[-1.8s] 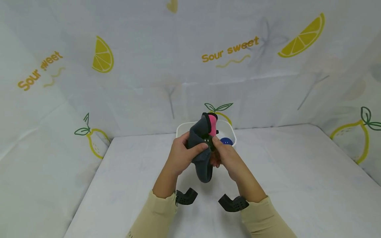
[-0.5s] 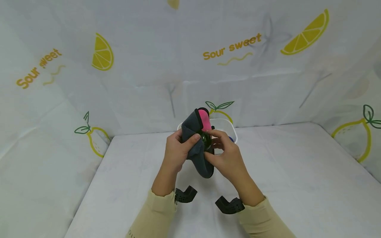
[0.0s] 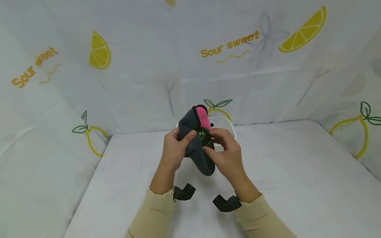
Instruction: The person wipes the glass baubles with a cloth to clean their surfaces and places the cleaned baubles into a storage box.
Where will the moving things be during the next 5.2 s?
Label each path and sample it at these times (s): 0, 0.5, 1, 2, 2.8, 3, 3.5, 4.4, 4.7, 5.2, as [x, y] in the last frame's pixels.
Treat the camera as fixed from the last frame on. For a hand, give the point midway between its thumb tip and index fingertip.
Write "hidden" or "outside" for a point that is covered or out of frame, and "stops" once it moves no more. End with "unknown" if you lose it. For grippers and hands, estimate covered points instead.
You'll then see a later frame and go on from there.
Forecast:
gray and pink cloth: [196, 139] [197, 141] [199, 141] [200, 140] [202, 144] [202, 144] [199, 143] [199, 142] [200, 140] [201, 143]
green glass bauble: [204, 136] [204, 135] [207, 135] [207, 136] [212, 143] [211, 143] [208, 141] stops
left hand: [200, 131] [203, 133] [203, 131] [207, 134] [209, 139] [209, 138] [206, 135] [205, 133] [207, 132] [208, 136]
right hand: [210, 141] [213, 137] [212, 138] [216, 137] [219, 142] [218, 144] [212, 142] [214, 143] stops

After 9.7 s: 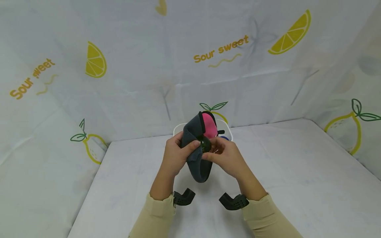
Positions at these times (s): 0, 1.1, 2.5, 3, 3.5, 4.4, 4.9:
left hand: [203, 138] [202, 137] [210, 143] [207, 141] [207, 140] [202, 138] [202, 137]
right hand: [208, 150] [208, 145] [214, 148] [210, 151] [212, 146] stops

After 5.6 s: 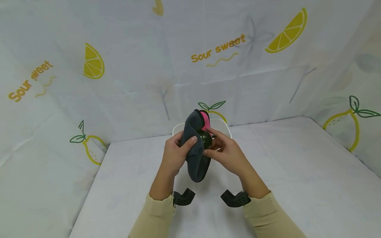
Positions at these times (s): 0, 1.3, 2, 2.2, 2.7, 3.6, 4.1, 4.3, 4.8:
left hand: [200, 135] [202, 139] [203, 134] [204, 134] [202, 134] [208, 138] [204, 137] stops
right hand: [208, 141] [210, 145] [212, 141] [213, 138] [211, 140] [216, 140] [213, 140] stops

